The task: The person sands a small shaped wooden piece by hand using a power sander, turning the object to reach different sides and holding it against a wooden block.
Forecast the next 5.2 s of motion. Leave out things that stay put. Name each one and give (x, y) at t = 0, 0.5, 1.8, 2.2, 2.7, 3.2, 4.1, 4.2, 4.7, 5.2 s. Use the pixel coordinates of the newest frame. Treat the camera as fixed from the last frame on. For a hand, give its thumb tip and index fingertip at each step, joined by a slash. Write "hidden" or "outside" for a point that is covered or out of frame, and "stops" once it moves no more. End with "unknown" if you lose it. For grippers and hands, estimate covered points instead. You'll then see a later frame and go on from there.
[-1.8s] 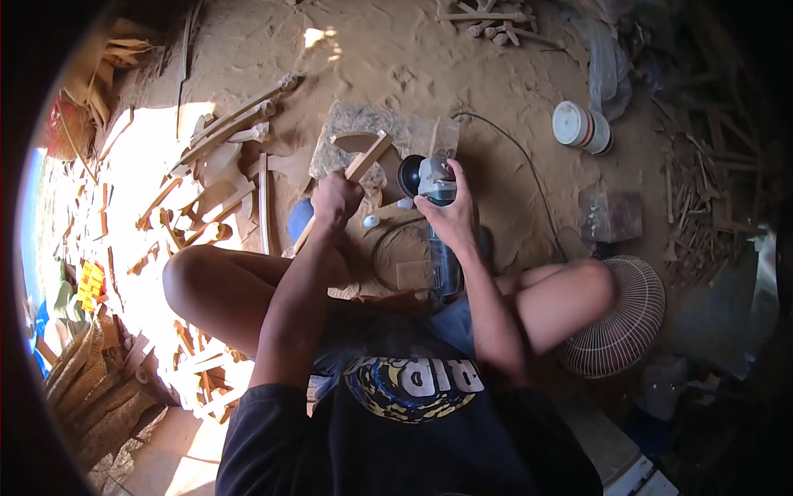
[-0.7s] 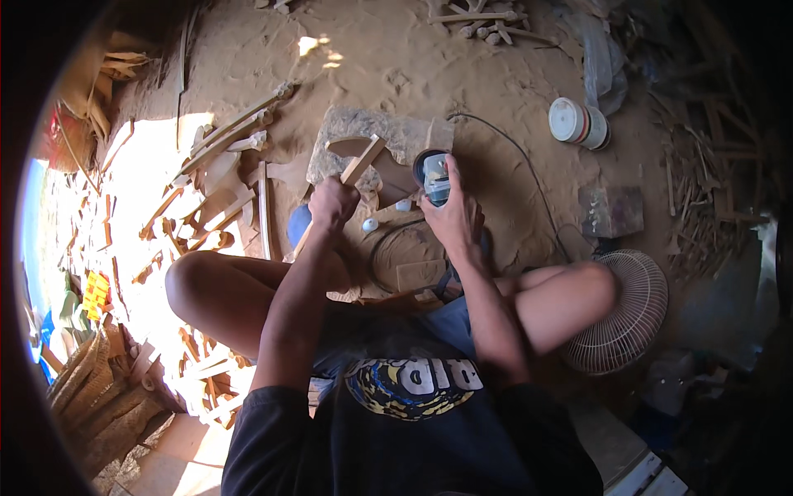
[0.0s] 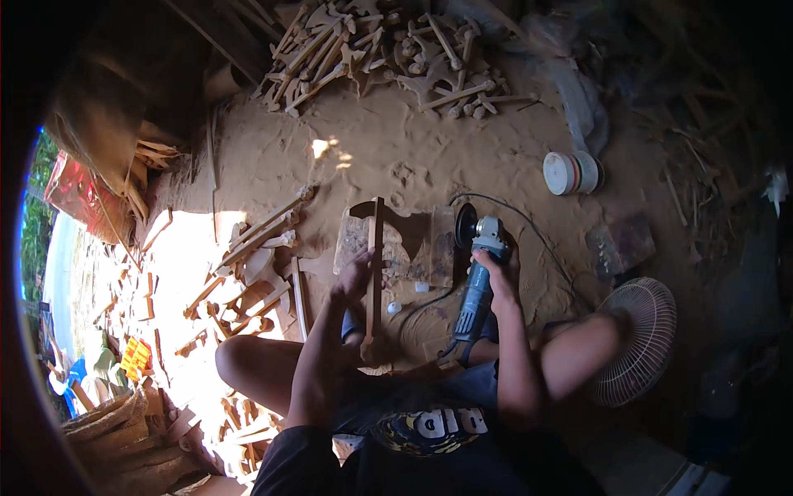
wooden toy axe: (377, 248) (373, 281) stops
angle grinder sander: (481, 270) (446, 293) (435, 302) (453, 318) (424, 287) (406, 281) (425, 295) (425, 293) (406, 282) (409, 285)
left hand: (371, 247)/(382, 249) (371, 293)/(388, 310) (375, 291)/(388, 299) (377, 291)/(393, 304) (397, 312)/(387, 315) stops
right hand: (476, 252)/(495, 231) (431, 297)/(434, 257) (423, 310)/(422, 270) (439, 318)/(442, 279) (413, 291)/(412, 250) (393, 286)/(390, 246) (410, 297)/(411, 256) (410, 295)/(413, 253) (392, 288)/(392, 248) (394, 289)/(393, 249)

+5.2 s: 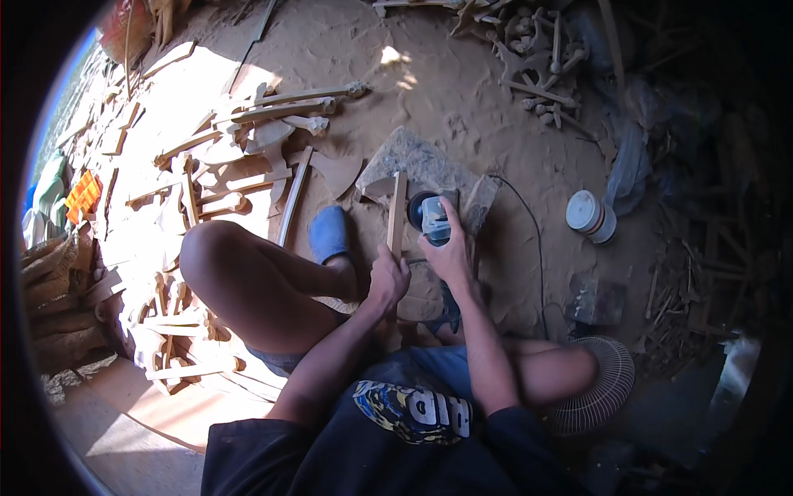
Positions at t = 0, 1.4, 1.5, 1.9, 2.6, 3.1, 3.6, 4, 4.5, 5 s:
wooden toy axe: (396, 218) (391, 214) (391, 205) (405, 154) (421, 203) stops
angle grinder sander: (441, 239) (511, 252) (549, 255) (572, 289) (553, 275) (470, 268) (464, 267) (474, 259) (461, 256) (471, 246)
left hand: (404, 258)/(389, 254) (398, 255)/(382, 249) (396, 249)/(381, 241) (375, 167)/(381, 157) (397, 210)/(360, 193) (397, 211)/(368, 211) stops
right hand: (423, 235)/(444, 196) (498, 238)/(534, 208) (542, 238)/(575, 217) (593, 268)/(585, 261) (551, 255)/(574, 247) (456, 268)/(476, 230) (450, 265)/(467, 227) (464, 259)/(483, 222) (450, 257)/(467, 219) (463, 244)/(483, 210)

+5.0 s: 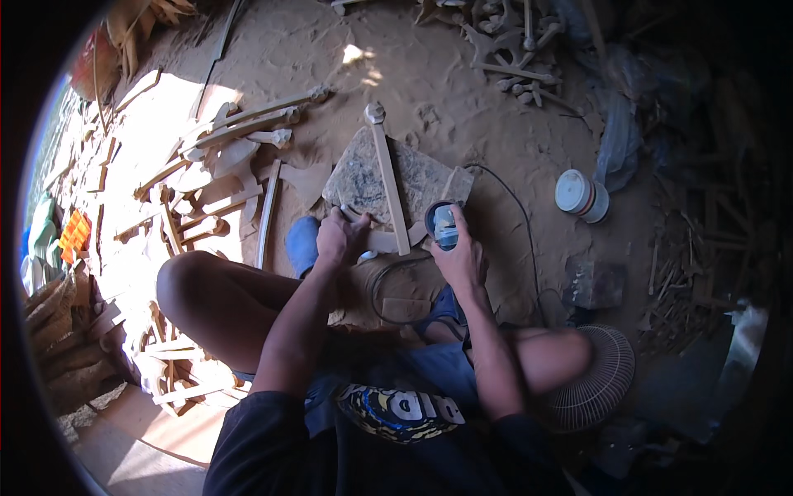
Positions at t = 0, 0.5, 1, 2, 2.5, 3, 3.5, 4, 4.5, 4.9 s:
wooden toy axe: (394, 203) (397, 205) (402, 202) (407, 204) (408, 202) (411, 203) (404, 203) (392, 192) (393, 200) (394, 199)
angle grinder sander: (449, 247) (455, 246) (445, 259) (440, 255) (461, 252) (460, 254) (463, 253) (498, 250) (451, 271) (437, 273)
left hand: (374, 218)/(347, 221) (373, 215)/(346, 220) (374, 210)/(345, 212) (377, 210)/(349, 208) (377, 210)/(346, 210) (375, 212)/(344, 213) (374, 209)/(343, 211) (388, 239)/(389, 213) (377, 244)/(376, 235) (379, 246)/(376, 234)
right hand: (440, 245)/(459, 208) (443, 242)/(463, 207) (435, 260)/(450, 217) (430, 258)/(434, 215) (442, 248)/(463, 210) (440, 248)/(459, 212) (444, 246)/(467, 210) (485, 243)/(517, 211) (440, 278)/(457, 239) (429, 285)/(437, 242)

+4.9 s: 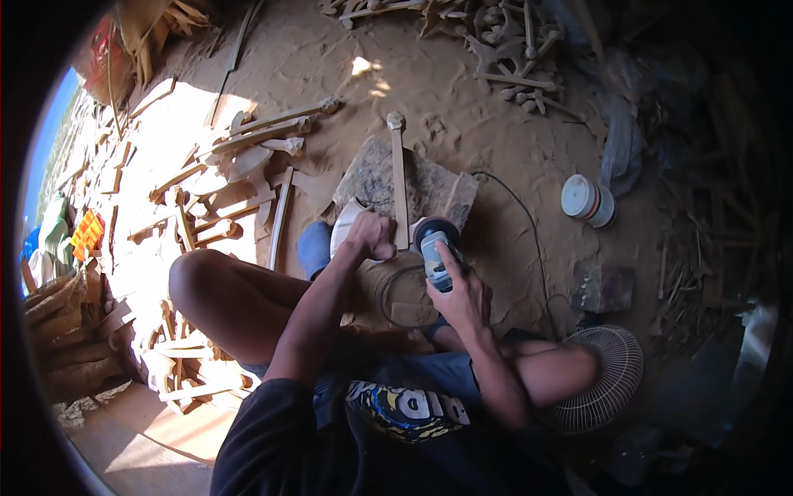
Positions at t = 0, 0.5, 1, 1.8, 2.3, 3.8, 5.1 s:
wooden toy axe: (400, 203) (403, 204) (403, 205) (405, 205) (403, 204) (367, 156) (412, 234)
angle grinder sander: (441, 270) (443, 267) (465, 243) (439, 267) (458, 253) (551, 266) (442, 213)
left hand: (386, 248)/(383, 237) (388, 249)/(385, 241) (386, 251)/(384, 241) (388, 250)/(386, 240) (386, 252)/(384, 240) (350, 174)/(348, 164) (405, 198)/(396, 203)
right hand: (434, 283)/(440, 240) (434, 282)/(441, 238) (452, 246)/(469, 209) (430, 280)/(439, 238) (445, 259)/(459, 219) (552, 242)/(574, 211) (433, 218)/(444, 177)

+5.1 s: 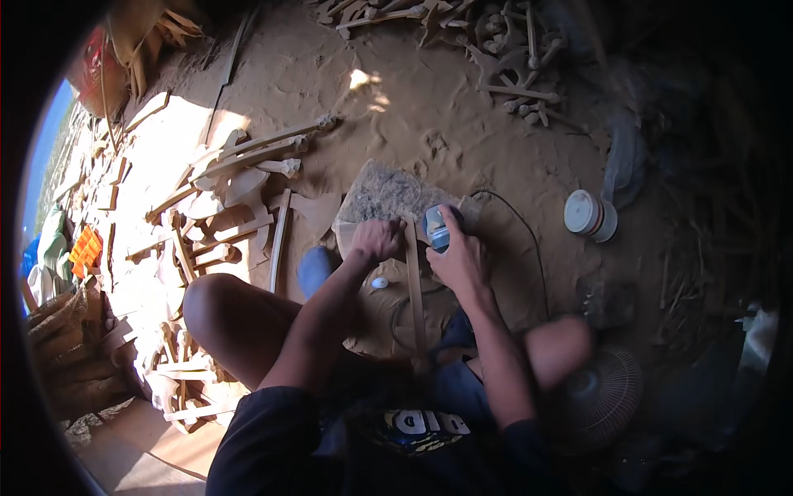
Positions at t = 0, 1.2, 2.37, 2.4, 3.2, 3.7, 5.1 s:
angle grinder sander: (444, 244) (467, 259) (458, 248) (462, 251) (478, 256) hidden (484, 273)
right hand: (435, 250)/(446, 206) (456, 265)/(474, 224) (441, 249)/(460, 209) (445, 251)/(466, 212) (455, 243)/(469, 204) unknown

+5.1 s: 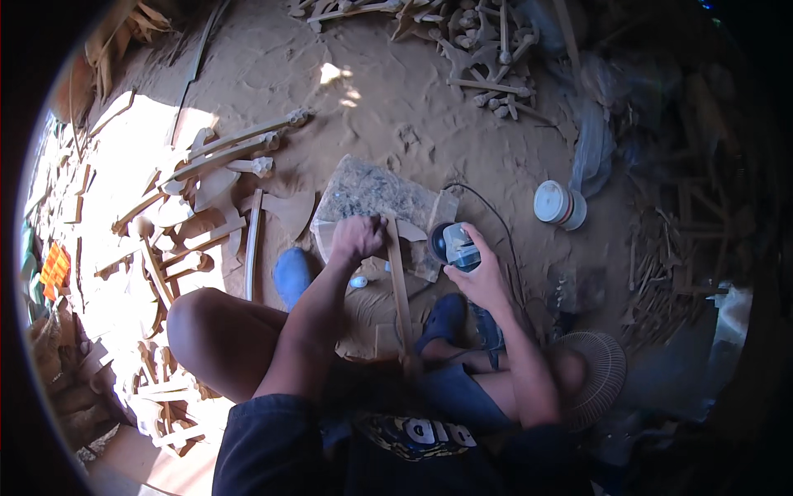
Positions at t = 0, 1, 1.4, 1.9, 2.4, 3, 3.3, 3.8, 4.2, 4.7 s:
wooden toy axe: (396, 263) (393, 262) (393, 263) (395, 262) (393, 262) (389, 263) (381, 251) (382, 247) (380, 255) (388, 250)
angle grinder sander: (468, 267) (424, 269) (435, 277) (440, 269) (463, 273) (527, 289) (560, 291) (560, 301) (521, 294) (441, 300)
left hand: (382, 220)/(374, 227) (384, 221)/(375, 228) (383, 221)/(374, 227) (383, 220)/(373, 230) (383, 221)/(373, 228) (382, 225)/(373, 226) (404, 297)/(383, 284) (356, 226)/(355, 226) (380, 219)/(373, 190) (389, 217)/(375, 172)
right hand: (448, 267)/(461, 224) (414, 285)/(415, 238) (425, 300)/(434, 252) (430, 284)/(438, 244) (445, 265)/(461, 229) (517, 280)/(539, 241) (569, 278)/(591, 253) (569, 282)/(593, 260) (508, 285)/(536, 253) (430, 311)/(444, 273)

